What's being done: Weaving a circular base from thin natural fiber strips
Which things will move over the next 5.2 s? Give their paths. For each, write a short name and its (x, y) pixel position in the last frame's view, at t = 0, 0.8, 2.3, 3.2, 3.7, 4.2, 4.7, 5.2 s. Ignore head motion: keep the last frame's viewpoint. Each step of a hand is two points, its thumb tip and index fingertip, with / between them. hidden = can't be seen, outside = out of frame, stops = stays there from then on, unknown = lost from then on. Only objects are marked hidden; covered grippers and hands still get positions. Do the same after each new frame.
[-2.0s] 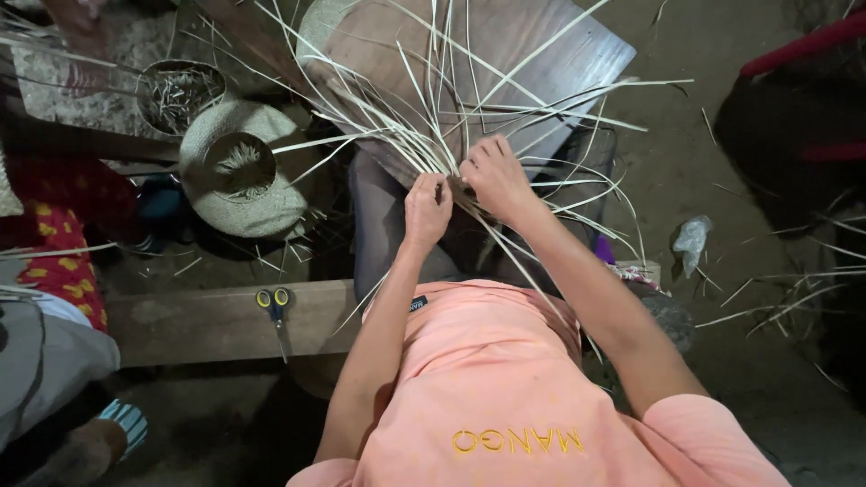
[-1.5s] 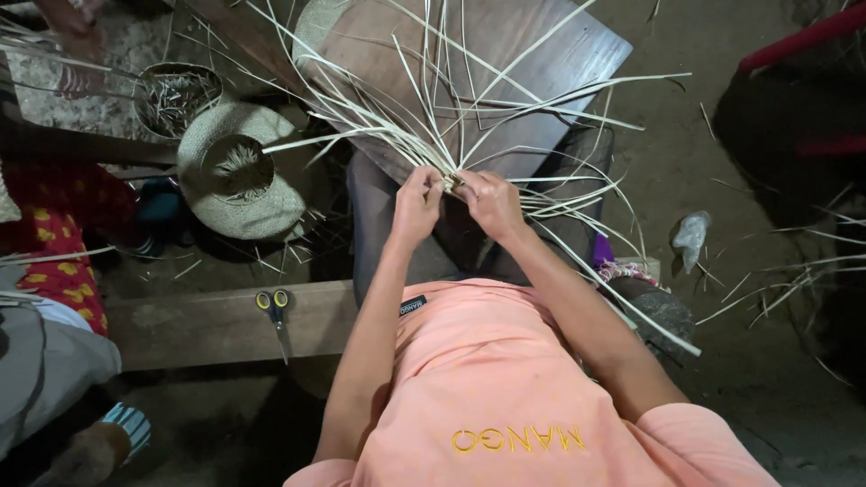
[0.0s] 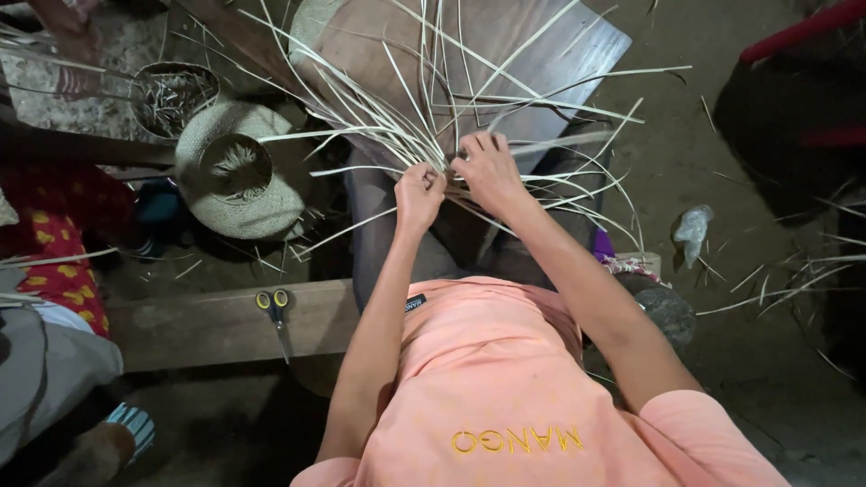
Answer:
left hand: (441, 177)/(440, 180) (442, 175)/(445, 181) (439, 157)/(436, 164) (440, 171)/(433, 184) (439, 175)/(436, 181) stops
right hand: (463, 167)/(463, 169) (458, 185)/(464, 180) (466, 190)/(459, 180) (467, 195)/(457, 180) (469, 193)/(460, 181) (471, 193)/(459, 180) (469, 190)/(453, 169) (469, 163)/(462, 153)

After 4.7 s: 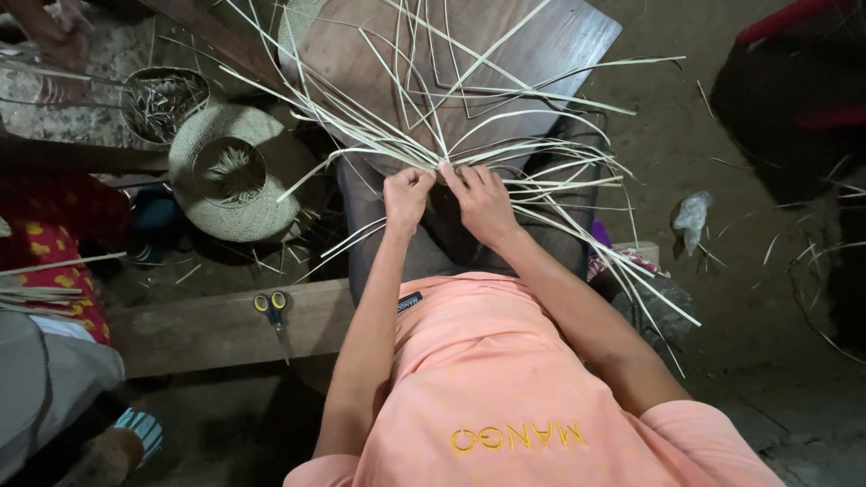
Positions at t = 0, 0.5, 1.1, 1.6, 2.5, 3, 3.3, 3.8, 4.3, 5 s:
right hand: (461, 187)/(445, 166) (460, 160)/(452, 151) (444, 171)/(445, 174) (453, 191)/(453, 180) (448, 188)/(442, 178) (441, 173)/(443, 172) (439, 176)/(441, 175) (419, 171)/(421, 169) (447, 191)/(450, 184) (445, 181)/(446, 181)

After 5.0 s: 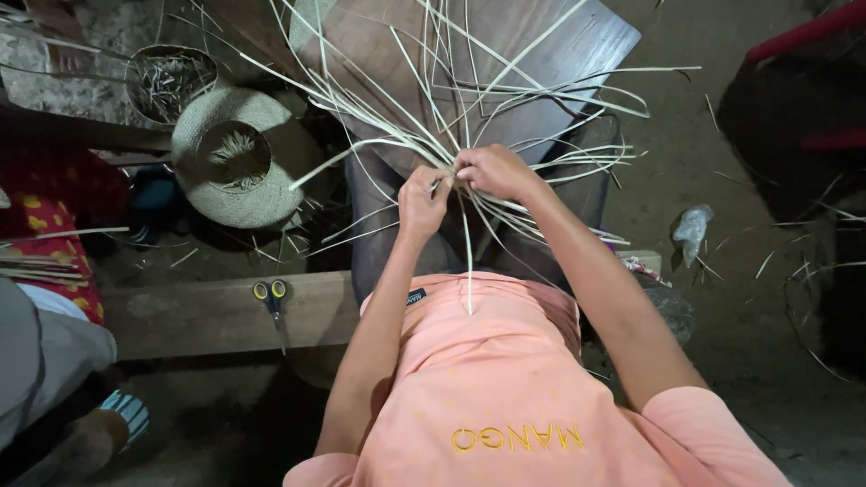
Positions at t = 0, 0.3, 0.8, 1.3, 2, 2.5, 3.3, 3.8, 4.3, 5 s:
right hand: (458, 177)/(459, 177) (457, 173)/(460, 176) (469, 181)/(468, 170) (466, 180)/(471, 173) (466, 179)/(472, 174) (454, 170)/(458, 172) (448, 142)/(451, 114) (456, 165)/(457, 160) (467, 186)/(476, 178) (470, 174)/(474, 175)

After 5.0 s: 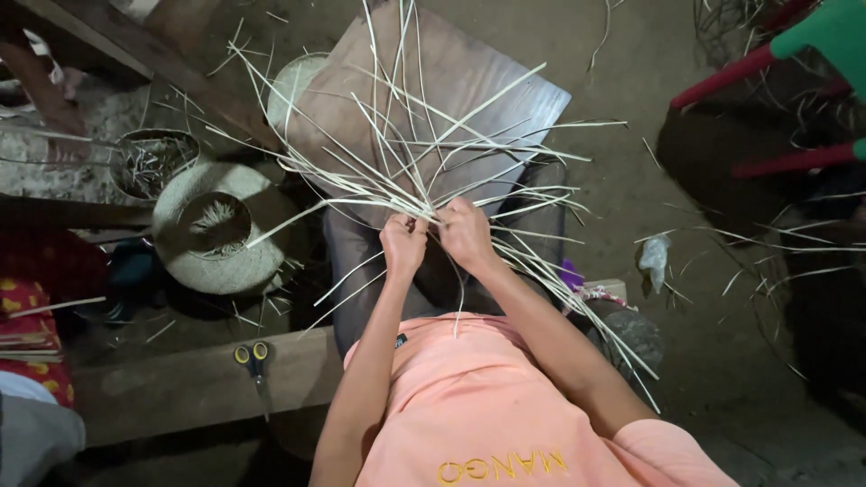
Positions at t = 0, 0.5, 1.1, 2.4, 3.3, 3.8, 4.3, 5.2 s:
woven fiber base with long radiating strips: (430, 216) (428, 216) (409, 204) (427, 217) (421, 207) (429, 219) stops
right hand: (438, 220)/(441, 221) (433, 224)/(440, 225) (405, 202)/(409, 199) (434, 226)/(436, 226) (428, 203)/(427, 207) (459, 245)/(466, 245) (439, 213)/(439, 204) (442, 233)/(438, 210)

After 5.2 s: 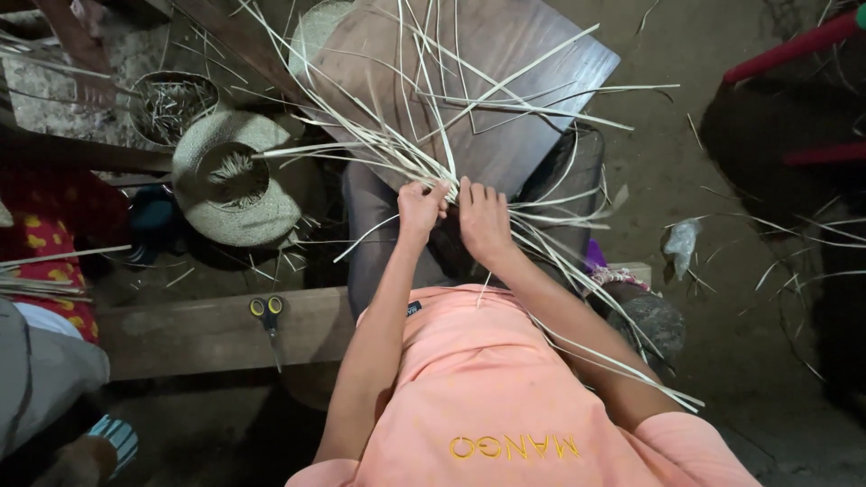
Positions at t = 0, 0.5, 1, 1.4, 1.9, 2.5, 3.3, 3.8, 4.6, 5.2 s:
single thin fiber strip: (492, 107) (492, 107) (492, 107) (492, 107) (500, 105) (445, 168) (444, 183) hidden hidden hidden
left hand: (449, 184)/(448, 193) (335, 143)/(326, 136) (406, 87)/(428, 83) (424, 90)/(426, 90) (418, 79)/(419, 84) (456, 177)/(457, 173) (433, 185)/(433, 182) (435, 192)/(438, 190) (439, 189)/(440, 190) (441, 189)/(443, 190)
right hand: (466, 202)/(464, 177) (459, 200)/(462, 180) (456, 206)/(463, 177) (453, 202)/(463, 174) (453, 203)/(462, 174) (453, 203)/(463, 180) (460, 202)/(458, 174) (454, 186)/(456, 169) (457, 205)/(452, 205) (457, 198)/(454, 196)

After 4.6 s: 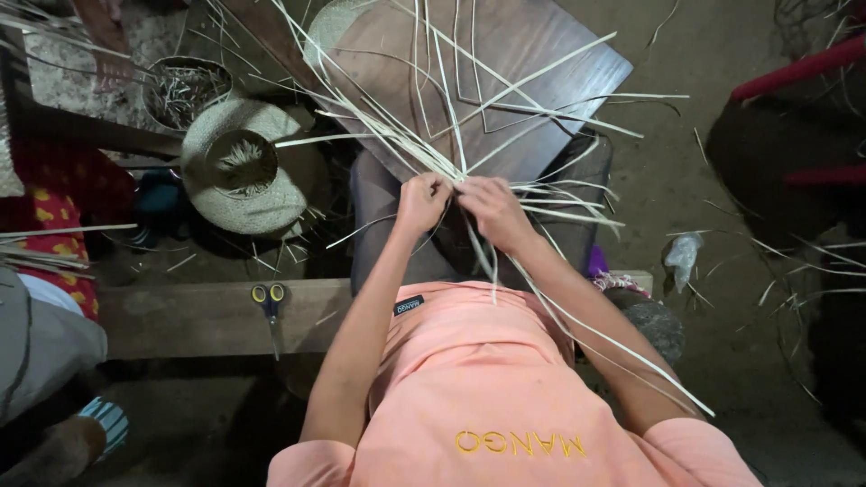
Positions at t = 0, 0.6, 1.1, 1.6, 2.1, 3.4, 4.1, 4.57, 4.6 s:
left hand: (448, 186)/(449, 187) (450, 186)/(452, 187) (449, 188)/(455, 183) (452, 191)/(451, 193) (455, 187)/(454, 189) (456, 181)/(457, 187) (463, 187)/(468, 186) (461, 190)/(461, 189) (461, 190)/(461, 190)
right hand: (466, 202)/(461, 202) (465, 196)/(463, 194) (464, 179)/(465, 189) (460, 153)/(446, 158) (456, 181)/(455, 171) (477, 200)/(475, 189) (472, 181)/(474, 190) (466, 171)/(462, 170) (467, 172)/(462, 171)

